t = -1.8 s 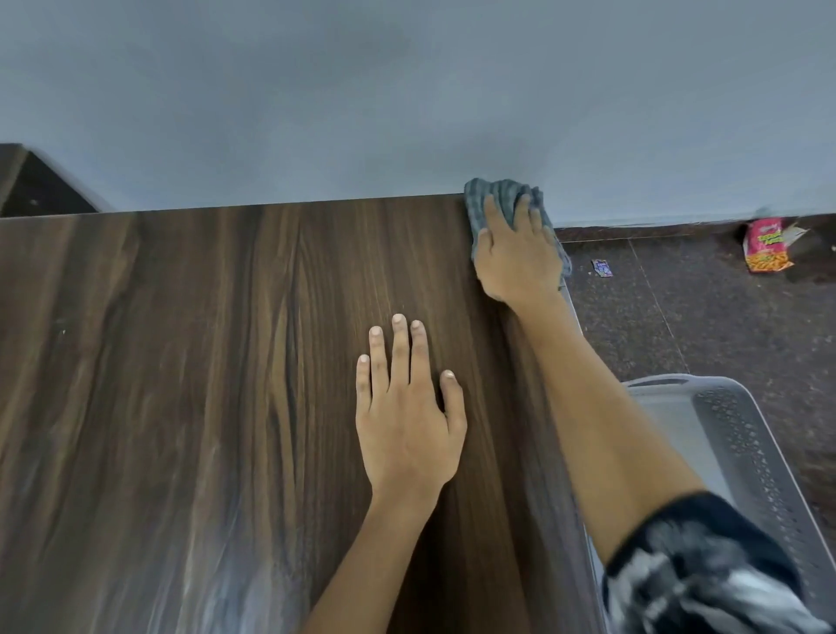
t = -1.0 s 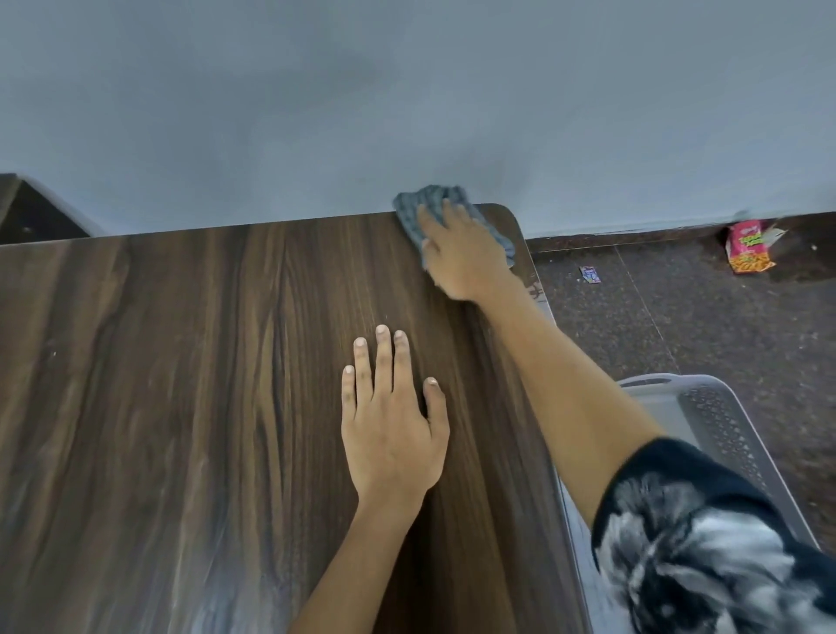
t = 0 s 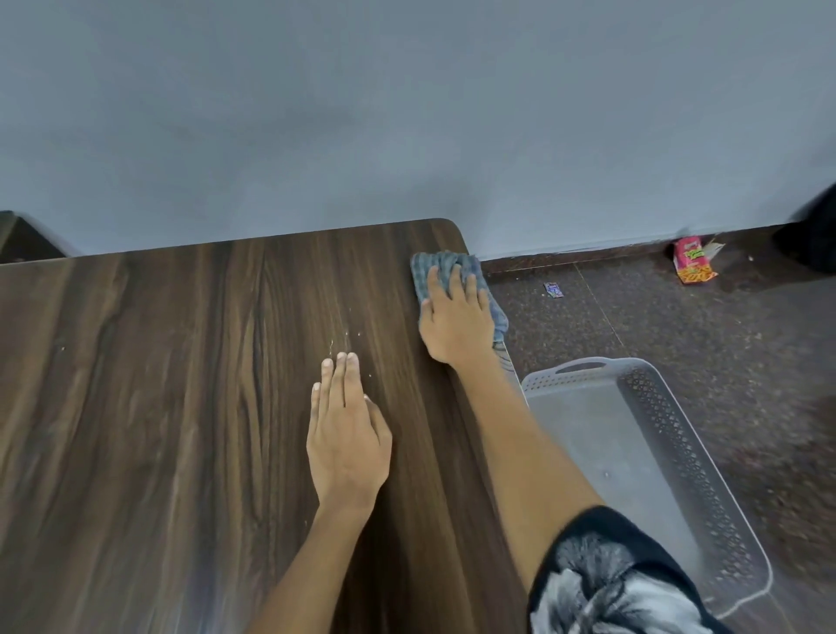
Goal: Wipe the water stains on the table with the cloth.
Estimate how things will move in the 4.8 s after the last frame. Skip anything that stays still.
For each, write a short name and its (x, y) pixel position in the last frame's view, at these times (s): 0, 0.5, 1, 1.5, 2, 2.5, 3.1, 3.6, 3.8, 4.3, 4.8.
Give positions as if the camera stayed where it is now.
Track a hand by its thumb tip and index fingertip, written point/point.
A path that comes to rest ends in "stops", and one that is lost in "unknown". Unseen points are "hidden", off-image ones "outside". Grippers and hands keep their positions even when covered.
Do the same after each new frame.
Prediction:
blue-grey striped cloth: (458, 294) (469, 319) (415, 324) (457, 395) (354, 493) (437, 419) (501, 506) (541, 627) (526, 479) (540, 529) (467, 509)
left hand: (361, 398)/(346, 359) (362, 413)/(350, 378) (354, 462)/(347, 419) (353, 549)/(358, 506) (336, 616)/(350, 565) outside/(341, 631) outside outside outside outside outside/(337, 565)
right hand: (429, 299)/(438, 266) (440, 322)/(458, 283) (381, 333)/(383, 292) (446, 412)/(429, 369) (336, 517)/(307, 483) (401, 427)/(401, 380) (462, 509)/(448, 457) outside/(487, 571) (503, 486)/(498, 434) (532, 544)/(511, 484) (449, 532)/(420, 481)

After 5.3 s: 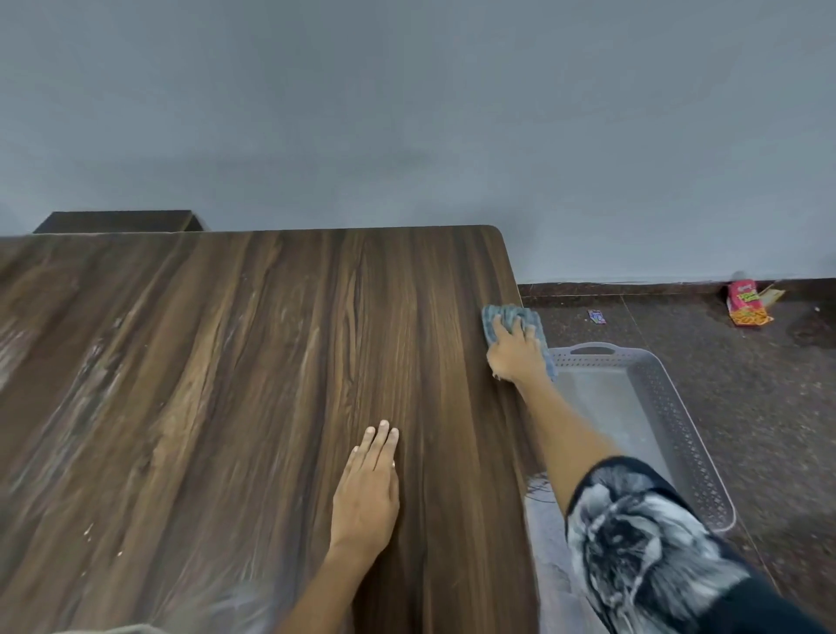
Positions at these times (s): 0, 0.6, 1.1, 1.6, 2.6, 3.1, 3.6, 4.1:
blue-grey striped cloth: (517, 340) (529, 426) (548, 513) (476, 555) (513, 534) outside (412, 605) outside
left hand: (390, 456)/(391, 422) (385, 467)/(388, 437) (382, 494)/(381, 459) (372, 528)/(374, 486) outside/(329, 585) outside/(289, 620) outside/(290, 614) outside/(362, 581)
right hand: (496, 343)/(503, 313) (506, 423)/(506, 395) (524, 528)/(516, 486) (460, 589)/(446, 528) (479, 532)/(491, 483) outside (381, 633)/(372, 574) outside/(546, 631)

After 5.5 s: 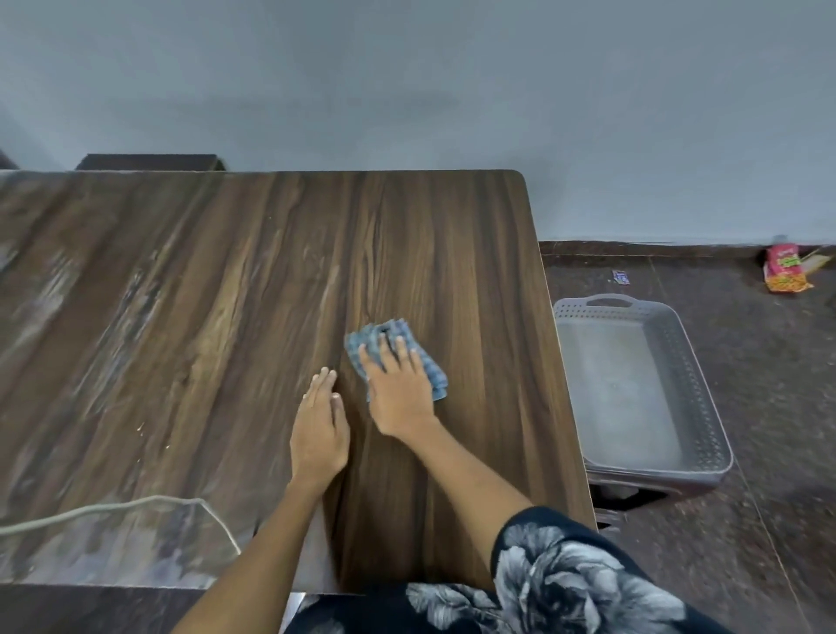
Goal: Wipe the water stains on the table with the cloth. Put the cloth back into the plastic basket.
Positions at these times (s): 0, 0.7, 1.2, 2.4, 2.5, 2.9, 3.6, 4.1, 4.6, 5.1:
blue-grey striped cloth: (395, 361) (501, 432) (245, 474) (114, 475) (105, 449) (123, 355) (85, 392) outside outside outside
left hand: (334, 395)/(331, 373) (307, 437)/(317, 415) (183, 444)/(213, 429) (62, 458)/(82, 430) (59, 446)/(81, 418) (22, 394)/(45, 373) (86, 364)/(91, 368) outside outside outside
right hand: (370, 381)/(365, 343) (475, 430)/(483, 401) (203, 504)/(217, 462) (64, 500)/(96, 455) (58, 468)/(101, 416) (93, 359)/(112, 329) (76, 377)/(100, 369) outside outside outside

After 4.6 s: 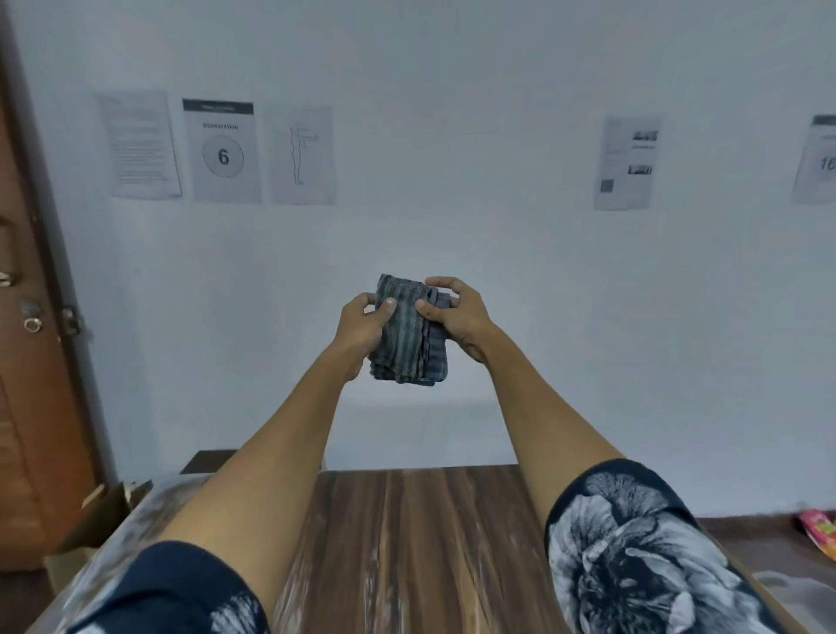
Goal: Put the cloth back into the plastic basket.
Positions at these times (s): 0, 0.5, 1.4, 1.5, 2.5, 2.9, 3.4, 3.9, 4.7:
blue-grey striped cloth: (410, 331) (429, 325) (612, 435) (641, 462) outside outside outside outside outside
left hand: (393, 295)/(392, 304) (409, 288)/(412, 293) (591, 391)/(590, 395) (617, 415)/(615, 420) outside outside outside outside outside
right hand: (414, 306)/(423, 287) (430, 303)/(425, 312) (618, 414)/(614, 418) (649, 440)/(642, 444) outside outside outside outside outside

